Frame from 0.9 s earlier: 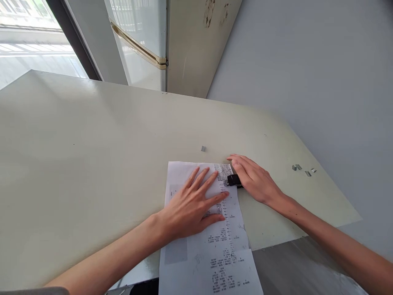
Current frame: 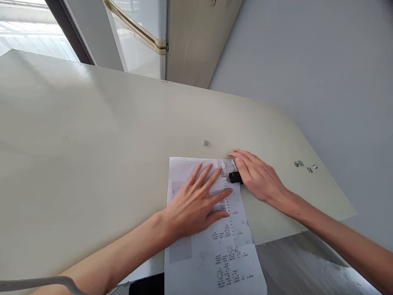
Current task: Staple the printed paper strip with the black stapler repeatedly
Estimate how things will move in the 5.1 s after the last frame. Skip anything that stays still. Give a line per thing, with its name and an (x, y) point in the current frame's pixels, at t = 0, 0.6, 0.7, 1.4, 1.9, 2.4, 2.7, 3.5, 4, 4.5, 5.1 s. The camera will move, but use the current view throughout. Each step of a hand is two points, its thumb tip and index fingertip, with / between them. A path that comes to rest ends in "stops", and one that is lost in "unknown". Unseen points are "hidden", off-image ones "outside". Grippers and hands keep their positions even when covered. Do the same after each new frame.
black stapler: (237, 177) (245, 176) (251, 178) (253, 179) (257, 179) (260, 179) (259, 176) (241, 197) (273, 192) (262, 177) (249, 162)
printed white paper: (210, 223) (210, 229) (206, 228) (141, 207) (147, 202) stops
left hand: (229, 216)/(233, 192) (228, 214)/(236, 191) (225, 214)/(233, 191) (169, 190)/(180, 162) (236, 173)/(228, 167) (231, 153)/(226, 155) (217, 140)/(223, 150) (190, 139)/(197, 144) (220, 153)/(218, 161) (222, 174)/(222, 151) (220, 168)/(217, 160)
right hand: (237, 158)/(226, 156) (241, 155)/(225, 152) (254, 164)/(234, 162) (258, 182)/(249, 172) (277, 173)/(259, 167) (269, 178)/(255, 169) (260, 177)/(252, 174) (246, 188)/(235, 195) (281, 192)/(260, 182) (263, 182)/(257, 174) (251, 167)/(247, 160)

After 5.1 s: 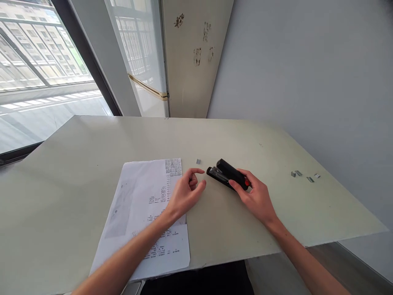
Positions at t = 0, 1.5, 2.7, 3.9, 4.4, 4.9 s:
black stapler: (228, 175) (193, 141) stops
printed white paper: (147, 213) (147, 213) (256, 191) (269, 170) stops
left hand: (205, 181)/(204, 175) (171, 169)/(170, 164) (233, 164)/(232, 155) (160, 163)/(161, 164) (162, 162)/(161, 163) (160, 161)/(159, 162)
right hand: (232, 179)/(232, 174) (263, 169)/(261, 168) (259, 203)/(254, 182) (204, 173)/(201, 179) (204, 172)/(205, 179) (203, 171)/(216, 178)

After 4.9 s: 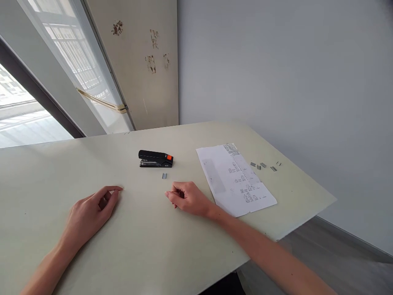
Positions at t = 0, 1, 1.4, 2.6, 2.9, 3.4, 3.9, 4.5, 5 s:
black stapler: (155, 159) (155, 159) (155, 159) (154, 163) (156, 162) (193, 192) (200, 210) (201, 210) (200, 203)
printed white paper: (233, 177) (233, 177) (229, 183) (123, 251) stops
left hand: (116, 194)/(118, 193) (117, 195)/(121, 193) (117, 195)/(120, 194) (118, 202)/(117, 190) (117, 204)/(115, 191) (117, 203)/(116, 191) (173, 218)/(175, 205) (176, 219)/(176, 211) (173, 218)/(171, 217)
right hand: (165, 197)/(181, 200) (258, 189)/(252, 175) (250, 212)/(242, 192) (164, 172)/(159, 156) (156, 167)/(159, 163) (192, 197)/(195, 193) (219, 200)/(209, 197) (216, 201)/(209, 198) (200, 211)/(202, 203)

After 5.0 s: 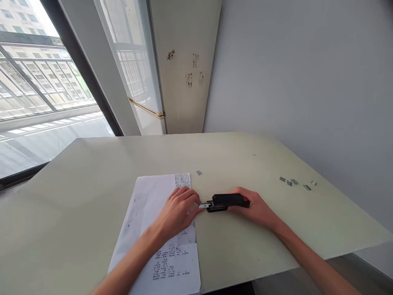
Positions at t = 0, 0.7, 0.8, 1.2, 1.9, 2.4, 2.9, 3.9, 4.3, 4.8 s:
small strip of staples: (199, 173) (197, 171) (197, 171) (196, 170) (196, 175) (196, 181) (203, 189) (211, 199) stops
left hand: (203, 208)/(201, 207) (202, 171)/(204, 171) (202, 171)/(202, 174) (199, 172)/(198, 170) (203, 169)/(202, 168) (200, 172)/(198, 185) (207, 192)/(207, 186) (211, 199)/(211, 198) (210, 200)/(207, 199) (209, 199)/(206, 200)
right hand: (228, 207)/(229, 202) (232, 203)/(232, 197) stops

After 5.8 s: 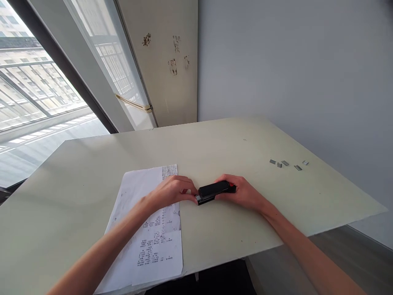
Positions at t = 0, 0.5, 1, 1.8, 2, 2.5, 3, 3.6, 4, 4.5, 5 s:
black stapler: (216, 192) (217, 190) (214, 192) (217, 191) (218, 187) (219, 186) (215, 189) (202, 192) (199, 193) stops
printed white paper: (146, 222) (146, 222) (145, 226) (169, 241) (169, 242) (164, 244) (172, 242) (174, 243) (177, 244) stops
left hand: (201, 202)/(196, 199) (207, 198)/(198, 194) (155, 166)/(151, 173) (179, 172)/(174, 177) (178, 173)/(174, 176) (178, 201)/(175, 197) (186, 217)/(183, 203) (189, 231)/(197, 207) (191, 235)/(198, 211) stops
right hand: (215, 196)/(216, 189) (215, 195)/(217, 189) (214, 197)/(216, 190) (213, 196)/(214, 189) (214, 193)/(216, 184) (214, 192)/(216, 185) (209, 195)/(211, 187) (198, 176)/(194, 174) (190, 176)/(189, 176) (188, 177)/(188, 178) (187, 179)/(189, 181)

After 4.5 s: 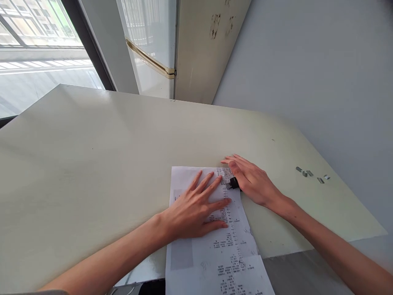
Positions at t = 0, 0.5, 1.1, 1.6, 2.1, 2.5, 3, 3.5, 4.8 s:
black stapler: (235, 183) (233, 183) (234, 184) (234, 185) (234, 185) (231, 187) (260, 182) (245, 181) (245, 181)
printed white paper: (212, 231) (213, 232) (213, 233) (213, 233) (213, 231) (212, 227) (210, 226) (203, 231) (207, 220)
left hand: (227, 227)/(233, 203) (228, 226)/(233, 203) (229, 225)/(232, 202) (229, 226)/(232, 201) (229, 227)/(231, 202) (228, 227)/(232, 202) (227, 223)/(233, 200) (215, 218)/(226, 194) (199, 140)/(176, 130)
right hand: (230, 164)/(220, 164) (226, 165)/(219, 168) (227, 166)/(220, 165) (227, 166)/(221, 165) (227, 165)/(220, 166) (226, 168)/(218, 163) (217, 170)/(212, 158) (256, 196)/(257, 173) (268, 223)/(257, 202)

